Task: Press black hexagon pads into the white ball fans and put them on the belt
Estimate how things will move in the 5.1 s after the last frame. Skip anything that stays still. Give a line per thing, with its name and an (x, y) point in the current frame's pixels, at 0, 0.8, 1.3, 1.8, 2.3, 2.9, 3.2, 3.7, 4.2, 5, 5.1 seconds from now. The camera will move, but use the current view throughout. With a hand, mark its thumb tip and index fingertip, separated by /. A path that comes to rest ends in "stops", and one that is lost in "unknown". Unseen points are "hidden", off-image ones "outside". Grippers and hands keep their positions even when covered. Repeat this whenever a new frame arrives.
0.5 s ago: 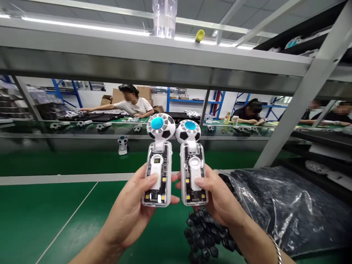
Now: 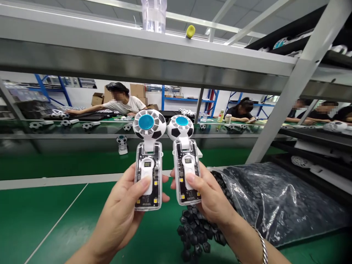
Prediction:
soccer ball handheld fan: (185, 161) (183, 158) (181, 160) (175, 151) (181, 150) stops
soccer ball handheld fan: (149, 161) (151, 161) (151, 158) (110, 153) (114, 155) (123, 150) stops
soccer ball handheld fan: (122, 144) (122, 144) (122, 144) (122, 144) (139, 141) (137, 136) (109, 174) (121, 200) (137, 195) (138, 197) (137, 198)
left hand: (152, 176)/(154, 161) (157, 179)/(156, 160) (153, 173)/(153, 158) (116, 154)/(115, 155) (116, 154)/(111, 150) (129, 156)/(125, 153) (118, 141)/(124, 143) (104, 144)/(128, 148) (135, 158)/(153, 153) (141, 162)/(155, 156) (142, 161)/(155, 157)
right hand: (186, 172)/(179, 166) (181, 172)/(175, 159) (181, 171)/(175, 163) (167, 149)/(169, 152) (154, 150)/(161, 140) (158, 148)/(157, 148) (149, 188)/(152, 159) (134, 222)/(136, 200) (145, 201)/(143, 192) stops

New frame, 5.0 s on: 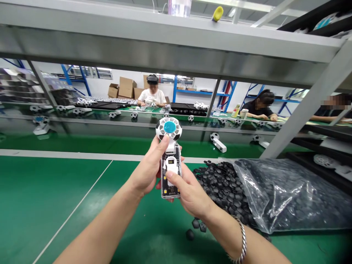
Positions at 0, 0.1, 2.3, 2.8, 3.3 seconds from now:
soccer ball handheld fan: (170, 158) (170, 158) (176, 173) (173, 174) hidden

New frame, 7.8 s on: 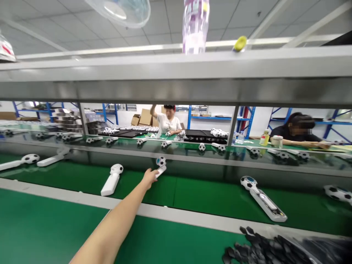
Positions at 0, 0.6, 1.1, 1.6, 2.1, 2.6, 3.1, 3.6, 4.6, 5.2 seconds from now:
soccer ball handheld fan: (161, 166) (194, 261) outside outside outside outside outside outside outside outside
soccer ball handheld fan: (112, 180) (112, 180) (112, 180) (112, 180) (146, 181) (152, 195) (150, 256) (153, 259) (156, 258) outside
left hand: (159, 169)/(158, 169) outside/(178, 250) (153, 263)/(163, 254) outside (155, 186)/(143, 178) (154, 193)/(158, 192) (158, 260)/(161, 239) outside/(165, 237) (162, 261)/(164, 234) outside/(169, 239)

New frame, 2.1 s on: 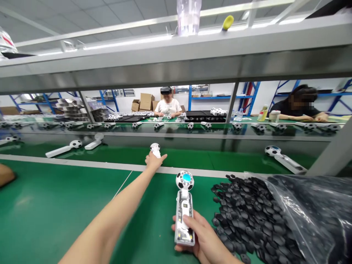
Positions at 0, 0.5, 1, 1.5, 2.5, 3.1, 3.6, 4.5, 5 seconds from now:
soccer ball handheld fan: (184, 208) (185, 219) (187, 206) (188, 202) (191, 204) (190, 203) (189, 203) (188, 204) (185, 192)
soccer ball handheld fan: (156, 151) (162, 158) (166, 180) (168, 181) (169, 181) (172, 183) (172, 183) (172, 184) (169, 179)
left hand: (163, 155)/(153, 151) (163, 158)/(166, 157) (170, 188)/(171, 181) (172, 190)/(173, 179) (173, 189)/(173, 179) (175, 194)/(176, 180) (175, 193)/(176, 181) (175, 192)/(177, 181) (173, 179)/(175, 179)
right hand: (183, 214)/(180, 212) (183, 217)/(179, 210) (190, 208)/(188, 200) (192, 206)/(190, 198) (191, 209)/(189, 201) (190, 210)/(188, 198) (189, 210)/(188, 200) (189, 211)/(187, 201) (193, 196)/(188, 194)

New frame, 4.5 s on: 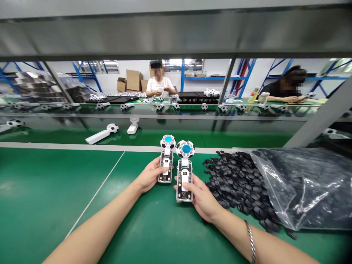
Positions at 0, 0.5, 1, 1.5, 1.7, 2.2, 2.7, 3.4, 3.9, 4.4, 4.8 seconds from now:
soccer ball handheld fan: (185, 172) (181, 161) (195, 128) (203, 127) (238, 140) stops
soccer ball handheld fan: (166, 159) (163, 156) (165, 129) (163, 131) stops
white ball fan: (133, 125) (133, 125) (133, 125) (152, 120) (158, 124) (193, 170) (188, 193) (185, 187) stops
black hexagon pad: hidden hidden hidden hidden hidden hidden hidden (207, 174) (202, 185) (192, 193) (194, 192)
left hand: (169, 168)/(171, 158) (167, 156)/(169, 156) (165, 128)/(163, 127) (152, 131)/(149, 129) (156, 138)/(153, 132) (171, 174)/(172, 157) (189, 178)/(182, 169) (197, 196)/(190, 174) (194, 199)/(192, 173) (197, 204)/(192, 173) (197, 202)/(192, 172)
right hand: (183, 182)/(180, 174) (186, 169)/(182, 168) (197, 132)/(196, 135) (205, 141)/(204, 137) (203, 160)/(198, 152) (210, 181)/(205, 170) (214, 181)/(209, 177) (212, 176)/(206, 173) (206, 187)/(202, 185) (201, 198)/(190, 196) (198, 196)/(191, 190)

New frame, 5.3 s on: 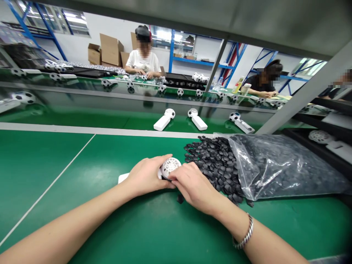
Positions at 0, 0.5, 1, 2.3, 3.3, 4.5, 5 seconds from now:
white ball fan: (158, 172) (159, 172) (159, 171) (155, 165) (157, 162) (168, 162) (169, 158)
black hexagon pad: (170, 177) (170, 177) (170, 176) (162, 175) (159, 173) (161, 178) (160, 172)
left hand: (175, 185)/(173, 155) (176, 180)/(174, 157) (177, 180)/(175, 161) (155, 169)/(173, 158) (174, 182)/(173, 160) (169, 186)/(180, 167) (172, 180)/(175, 159)
right hand: (176, 181)/(171, 182) (174, 178)/(175, 159) (174, 177)/(173, 158) (187, 163)/(185, 162) (174, 176)/(176, 175) (187, 159)/(185, 160) (186, 163)/(182, 162)

